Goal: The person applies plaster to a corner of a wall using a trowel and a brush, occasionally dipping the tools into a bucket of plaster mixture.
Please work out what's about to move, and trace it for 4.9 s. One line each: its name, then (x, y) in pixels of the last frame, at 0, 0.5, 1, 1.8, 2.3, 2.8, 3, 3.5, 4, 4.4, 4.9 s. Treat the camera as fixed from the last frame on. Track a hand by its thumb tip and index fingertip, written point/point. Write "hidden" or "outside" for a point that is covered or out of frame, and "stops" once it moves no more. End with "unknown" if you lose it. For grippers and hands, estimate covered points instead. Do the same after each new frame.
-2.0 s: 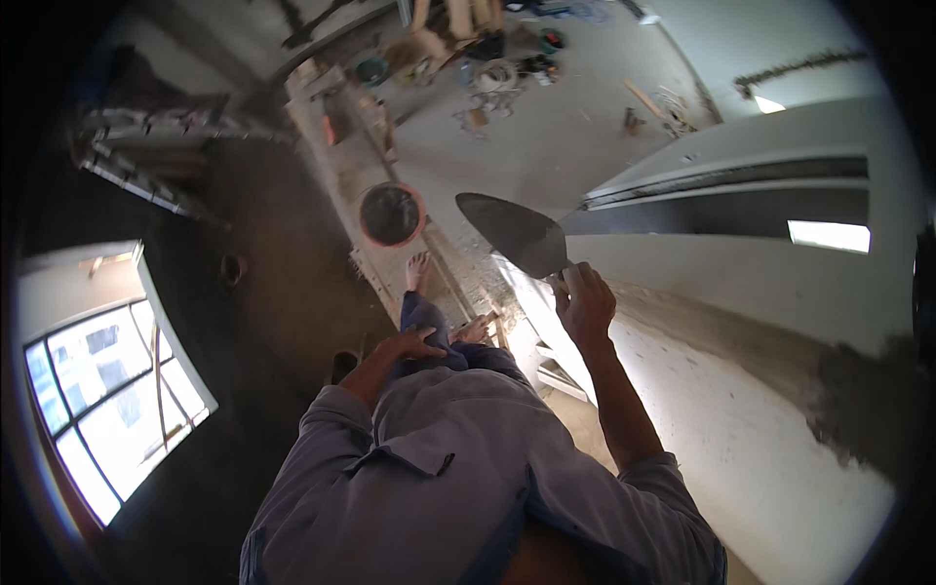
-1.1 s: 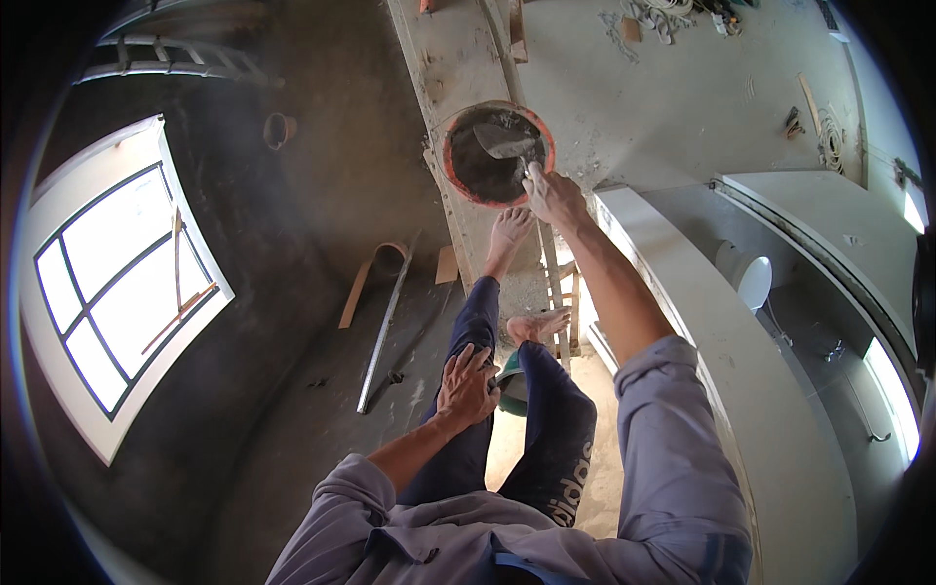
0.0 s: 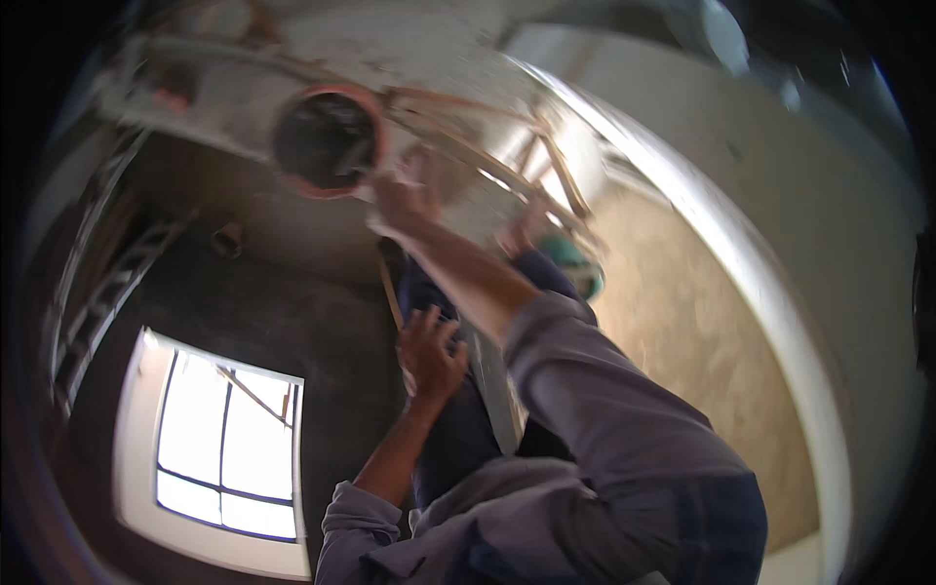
wide paintbrush with wooden handle: hidden hidden hidden (573, 335) (451, 174) (329, 163) (311, 190) (315, 198) (304, 179) (302, 176) (310, 182)
left hand: (459, 346)/(450, 324) (441, 341)/(439, 319) (425, 343)/(423, 323) (436, 341)/(434, 321) (464, 338)/(456, 319) (475, 337)/(465, 317) (477, 335)/(466, 317) (354, 231)/(370, 214) (321, 205)/(320, 211) (314, 201)/(318, 205) (327, 209)/(342, 212)
right hand: (380, 207)/(379, 183) (604, 251)/(605, 246) (531, 310)/(529, 311) (570, 362)/(570, 368) (509, 205)/(506, 193) (394, 184)/(392, 173) (384, 210)/(383, 197) (367, 243)/(363, 233) (484, 251)/(486, 249) (466, 242)/(474, 245) (430, 255)/(438, 261)

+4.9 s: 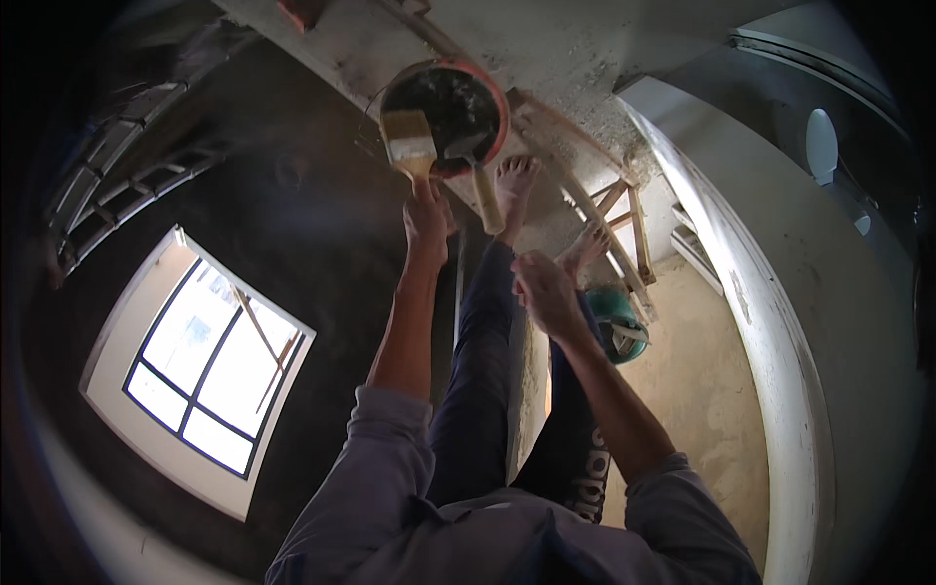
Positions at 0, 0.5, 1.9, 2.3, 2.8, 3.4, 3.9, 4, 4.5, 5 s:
steel trowel with wooden handle: (467, 154) (467, 145) (465, 129) (471, 137) (503, 139) (524, 123) (513, 127) (508, 128) (505, 136) (513, 161)
wide paintbrush with wooden handle: (414, 154) (410, 196) (340, 215) (341, 217) (343, 212) (398, 173) (423, 157) (411, 158) (378, 174) (326, 217)
left hand: (422, 187)/(435, 197) (418, 226)/(444, 224) (354, 241)/(381, 221) (356, 240)/(382, 220) (359, 236)/(388, 218) (406, 206)/(427, 210) (442, 203)/(443, 202) (426, 198)/(441, 206) (391, 203)/(418, 209) (350, 240)/(378, 233)
right hand: (515, 275)/(518, 283) (473, 183)/(478, 151) (521, 151)/(505, 124) (506, 164)/(523, 164) (543, 172)/(556, 164) (585, 154)/(566, 133) (565, 157)/(558, 137) (552, 162)/(551, 142) (550, 162)/(544, 145) (560, 188)/(559, 172)

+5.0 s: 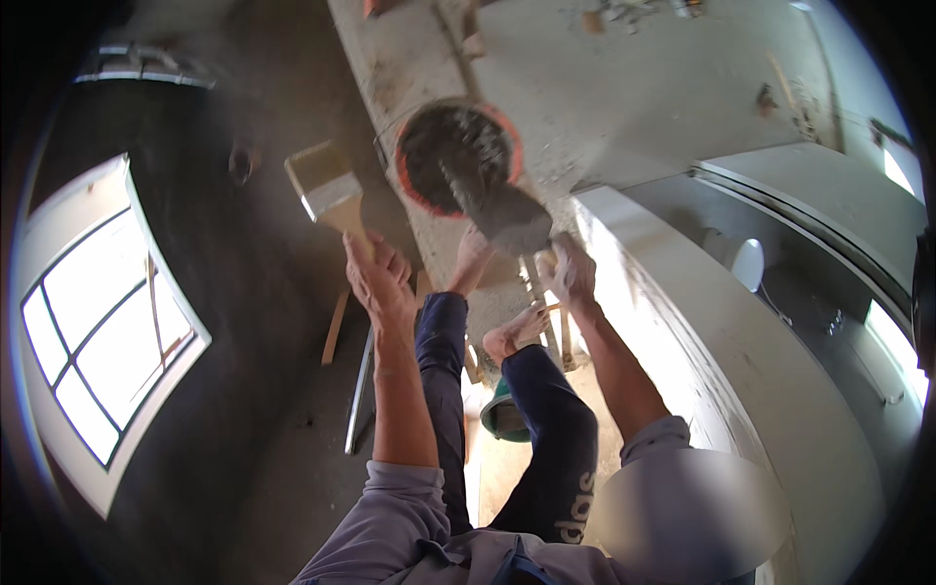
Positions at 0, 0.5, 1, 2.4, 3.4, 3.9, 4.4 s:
wide paintbrush with wooden handle: (335, 199) (554, 174) hidden hidden (756, 391) (717, 342) (773, 371)
left hand: (349, 234)/(380, 239) (502, 232)/(527, 228) unknown

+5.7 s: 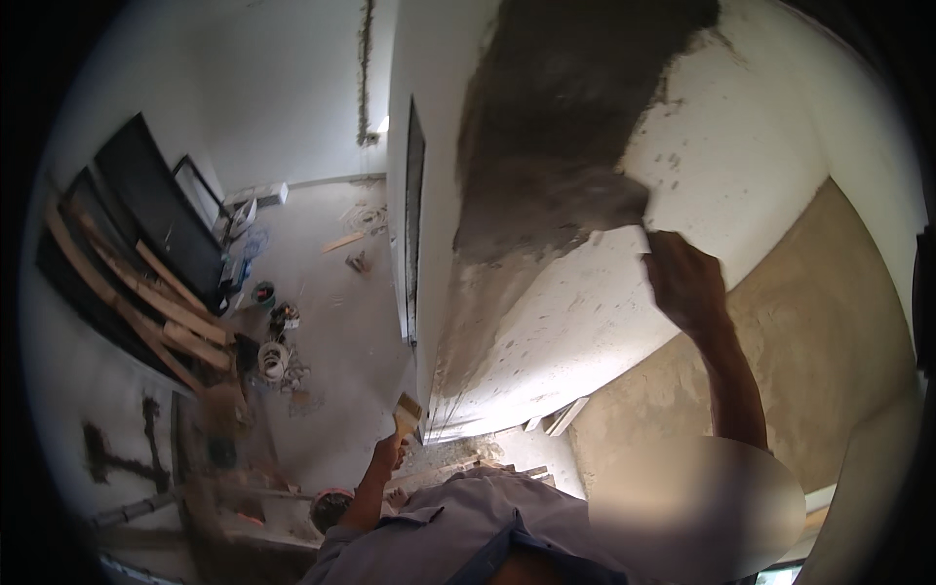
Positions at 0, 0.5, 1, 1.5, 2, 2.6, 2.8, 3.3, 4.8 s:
steel trowel with wooden handle: (614, 202) (713, 116) outside (734, 110) (664, 17) (729, 108) (692, 92) (687, 92) outside
wide paintbrush with wooden handle: (405, 421) (376, 445) (373, 424) (370, 426) (366, 425) (358, 425) (361, 429) (366, 428) (373, 444)
left hand: (400, 432)/(407, 446) (372, 453)/(381, 465) (368, 437)/(377, 448) (365, 437)/(374, 447) (363, 434)/(369, 444) (352, 436)/(358, 447) (354, 442)/(362, 452) (363, 440)/(371, 451) (366, 456)/(374, 468)
right hand: (650, 248)/(662, 239) (733, 169)/(734, 177) (711, 47)/(708, 54) (763, 164)/(758, 184) (708, 65)/(714, 77) (754, 161)/(734, 182) (723, 146)/(707, 165) (722, 151)/(691, 172) (723, 42)/(720, 68)

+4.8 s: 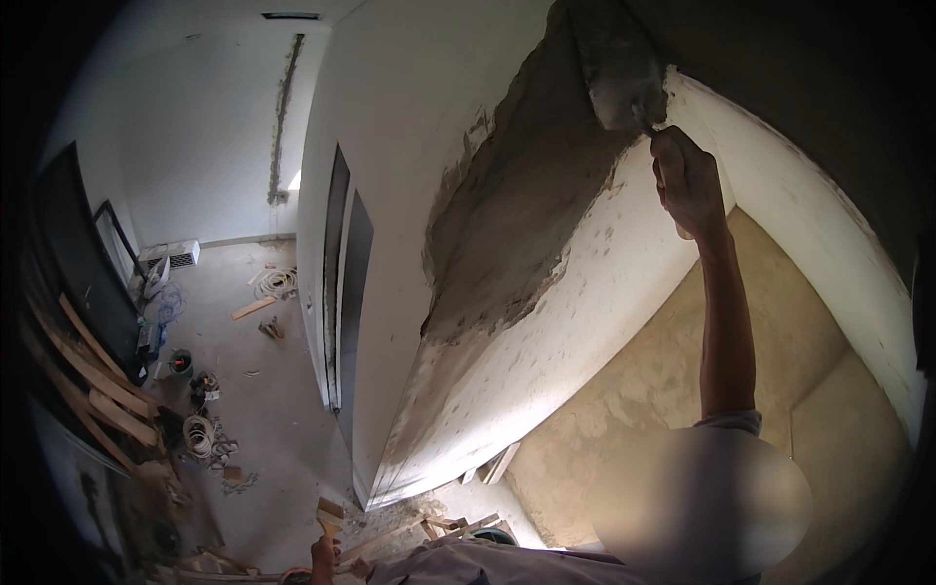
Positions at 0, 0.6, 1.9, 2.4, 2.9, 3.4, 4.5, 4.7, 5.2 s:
steel trowel with wooden handle: (629, 91) (669, 162) (648, 159) (590, 220) (638, 83) (593, 211) (598, 194) (615, 153) (511, 330)
wide paintbrush with wooden handle: (329, 521) (336, 510) (321, 519) (339, 529) (322, 500) (341, 522) (325, 527) (331, 526) (338, 516)
left hand: (325, 534)/(337, 544) (330, 526)/(340, 535) (314, 529)/(325, 539) (335, 544)/(345, 552) (315, 510)/(323, 521) (333, 529)/(338, 541) (320, 540)/(330, 551) (326, 538)/(338, 550) (335, 530)/(345, 543)
right hand: (668, 136)/(659, 156) (694, 212)/(688, 232) (686, 198)/(680, 219) (640, 244)/(640, 248) (704, 135)/(724, 172) (685, 246)/(685, 284) (620, 232)/(620, 241) (633, 191)/(635, 207) (545, 342)/(555, 339)

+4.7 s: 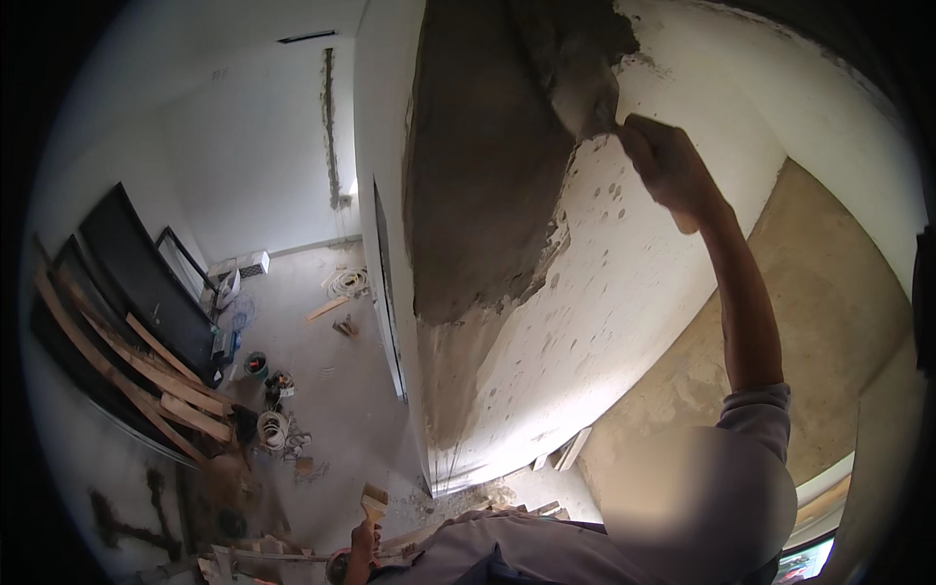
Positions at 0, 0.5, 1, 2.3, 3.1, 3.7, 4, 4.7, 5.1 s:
steel trowel with wooden handle: (588, 99) (523, 307) (649, 208) (510, 352) (510, 297) (464, 440) (495, 474) outside outside
wide paintbrush with wooden handle: (373, 507) (377, 497) (382, 517) (322, 515) (323, 514) (340, 503) (378, 495) (492, 528) (520, 553)
left hand: (367, 519)/(377, 530) (373, 511)/(382, 524) (377, 526)/(385, 541) (311, 520)/(315, 535) (309, 518)/(310, 531) (322, 512)/(323, 525) (357, 501)/(360, 514) (468, 531)/(467, 531) (507, 558)/(502, 558)
right hand: (617, 136)/(629, 156) (561, 319)/(573, 315) (661, 243)/(669, 254) (505, 388)/(496, 406) (516, 333)/(506, 355) (471, 466)/(458, 485) (500, 499)/(484, 518) outside outside

